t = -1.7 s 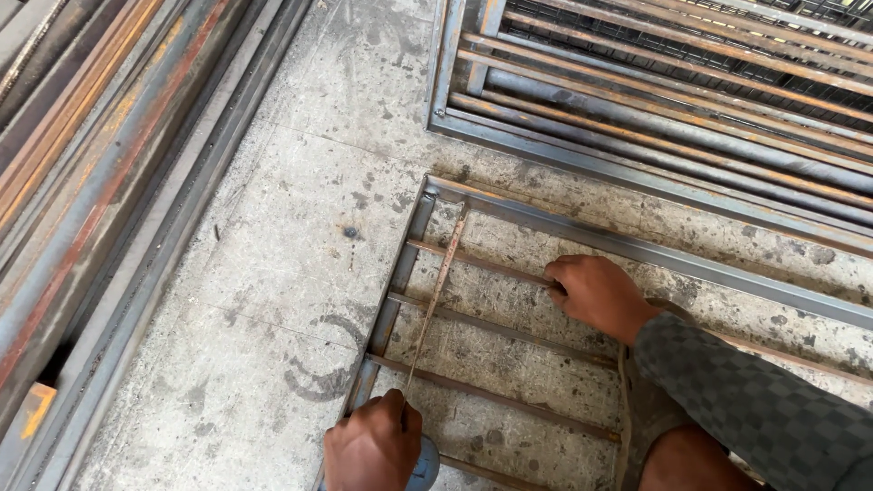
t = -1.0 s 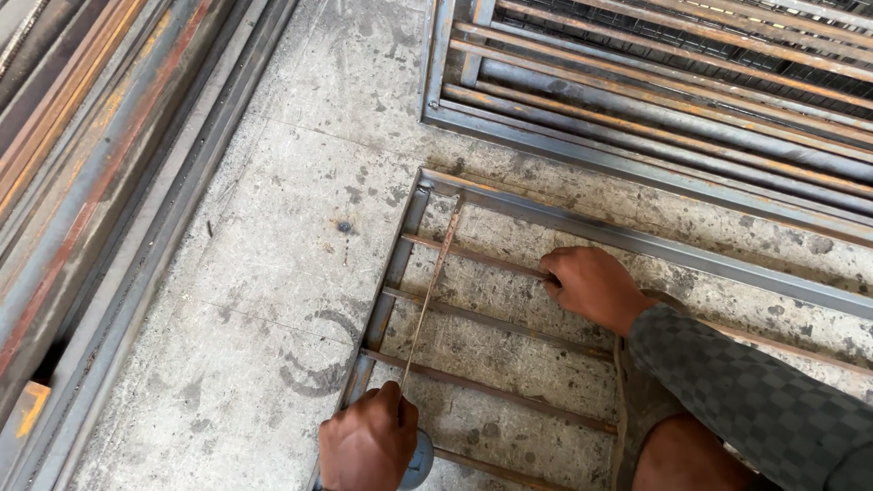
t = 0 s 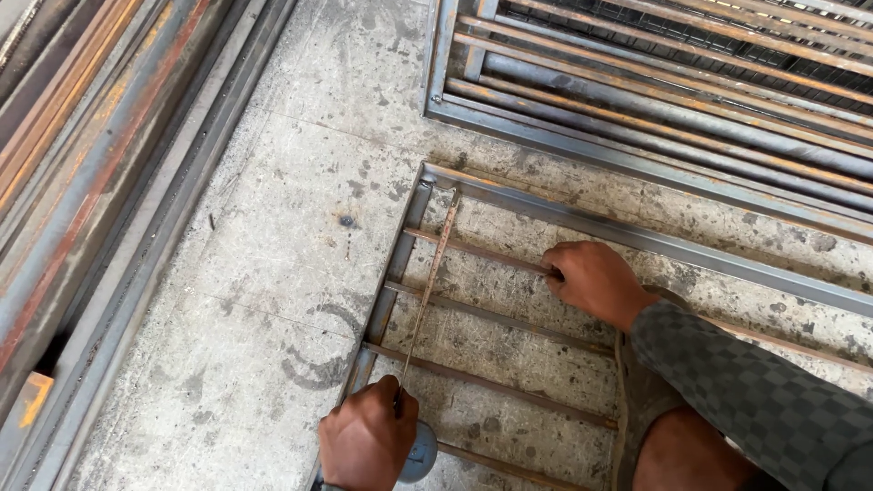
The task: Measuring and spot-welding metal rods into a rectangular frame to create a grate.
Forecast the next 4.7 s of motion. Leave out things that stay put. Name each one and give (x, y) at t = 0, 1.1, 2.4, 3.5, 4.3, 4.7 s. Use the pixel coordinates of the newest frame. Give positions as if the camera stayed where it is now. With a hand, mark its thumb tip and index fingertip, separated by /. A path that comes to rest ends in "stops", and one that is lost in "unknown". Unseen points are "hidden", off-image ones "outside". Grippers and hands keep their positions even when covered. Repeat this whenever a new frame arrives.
blue tape measure: (419, 449) outside outside outside outside outside
rusty metal rod: (540, 270) (604, 299) stops
dark metal rod: (522, 325) (506, 327) stops
left hand: (397, 389)/(398, 399) (358, 487)/(359, 488) (361, 479)/(364, 490) (372, 479)/(369, 487) outside outside
right hand: (550, 283)/(553, 278) (503, 343)/(506, 327) (506, 348)/(513, 339) (507, 353)/(518, 345) (505, 349)/(509, 345) (507, 347)/(507, 343)

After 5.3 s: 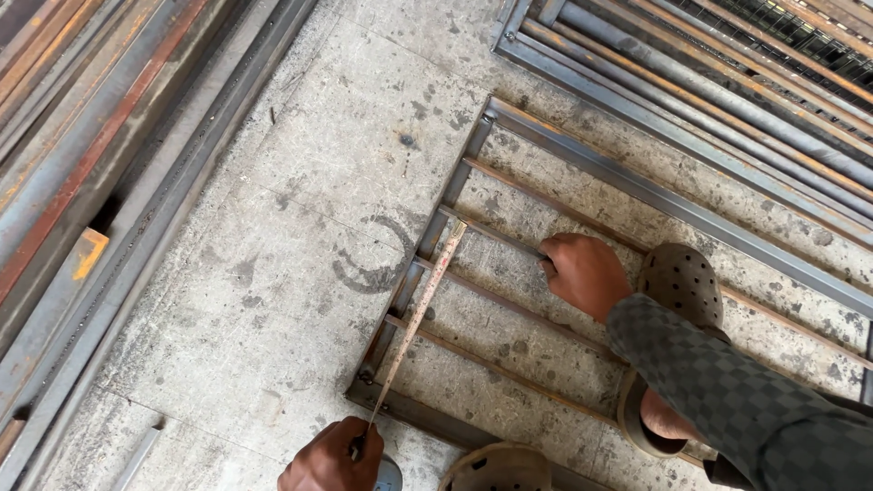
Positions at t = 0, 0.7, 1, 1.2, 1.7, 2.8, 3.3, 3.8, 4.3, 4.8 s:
blue tape measure: (387, 475) (386, 474) (386, 473) (386, 476) (418, 428) (426, 413) (426, 415) (430, 415) (454, 365) (464, 339)
rusty metal rod: (632, 243) (632, 243) (632, 243) (632, 243) (586, 212) stops
left hand: (370, 432)/(369, 425) (372, 427)/(367, 422) (369, 426)/(367, 423) (373, 429)/(368, 425) (406, 371)/(399, 372) (409, 354)/(409, 355) (405, 358)/(404, 356) (404, 358)/(406, 354) (441, 312)/(434, 319) (449, 285)/(447, 292)
right hand: (546, 268)/(546, 263) (545, 268)/(544, 258) (548, 268)/(544, 256) (545, 269)/(546, 262) (574, 228)/(579, 206) (577, 217)/(578, 207) stops

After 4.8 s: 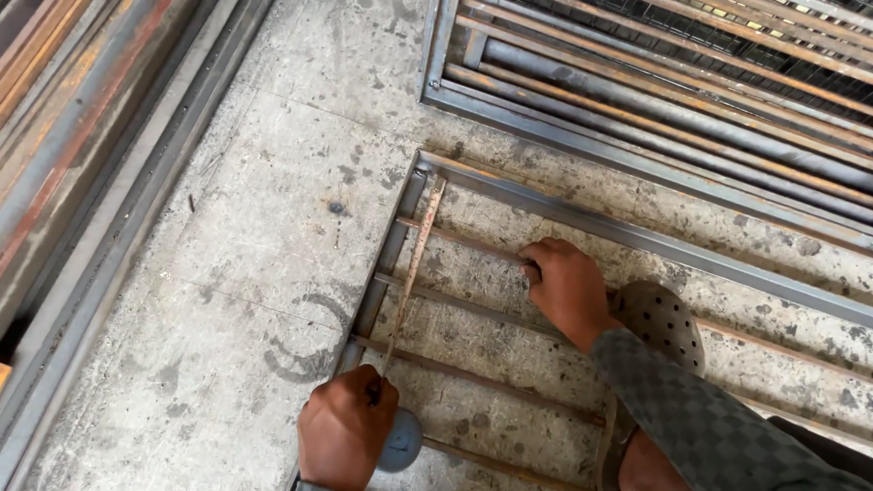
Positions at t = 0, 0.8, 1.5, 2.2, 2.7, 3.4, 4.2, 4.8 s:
blue tape measure: (401, 438) (391, 438) (389, 439) (389, 439) outside outside stops
rusty metal rod: (527, 261) (527, 259) (527, 260) (527, 261) (527, 259) (580, 286) stops
dark metal rod: (505, 319) (505, 319) (505, 319) (505, 319) (505, 319) (476, 308) stops
left hand: (381, 378)/(381, 384) (368, 375)/(370, 374) (366, 375)/(368, 370) (368, 375)/(369, 373) (346, 449)/(338, 448) (342, 464)/(341, 459) stops
right hand: (526, 268)/(525, 258) (526, 266)/(525, 258) (527, 268)/(525, 258) (527, 270)/(525, 258) (523, 271)/(523, 255) (467, 321)/(467, 305) stops

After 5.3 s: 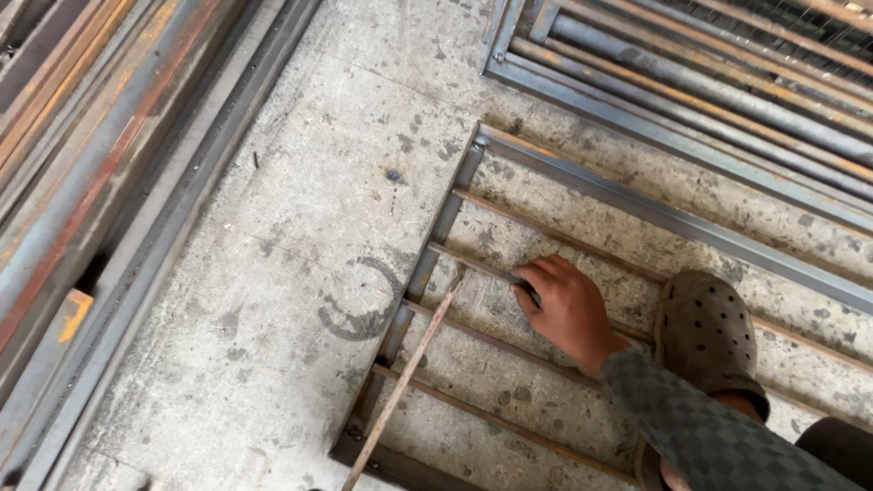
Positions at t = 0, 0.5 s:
blue tape measure: (399, 428) (399, 399)

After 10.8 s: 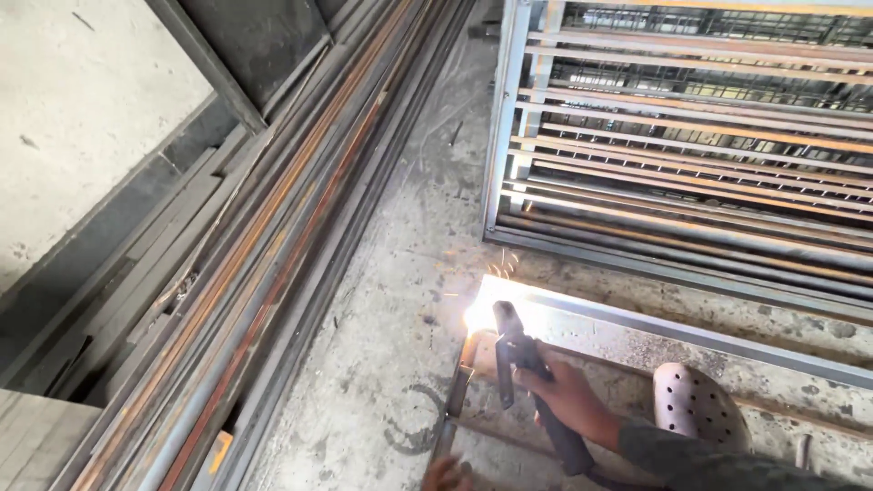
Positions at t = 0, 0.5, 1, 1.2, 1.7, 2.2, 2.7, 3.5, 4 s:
black welding electrode holder: (532, 371) (544, 364) (533, 379) (526, 370) (526, 367) (526, 370) (527, 364) (518, 402) (518, 405)
left hand: (483, 457)/(470, 431) (532, 386)/(529, 377) (523, 404)/(520, 400) (519, 397)/(512, 384) (523, 402)/(518, 386) (526, 401)/(521, 397) (534, 402)/(527, 387) (540, 423)/(525, 409) (542, 422)/(528, 411)
right hand: (517, 375)/(524, 346) (530, 366)/(540, 329) (522, 387)/(528, 350) (519, 381)/(521, 348) (524, 380)/(533, 344) (520, 385)/(527, 351) (528, 382)/(529, 345) (522, 414)/(507, 384) (521, 416)/(502, 384)

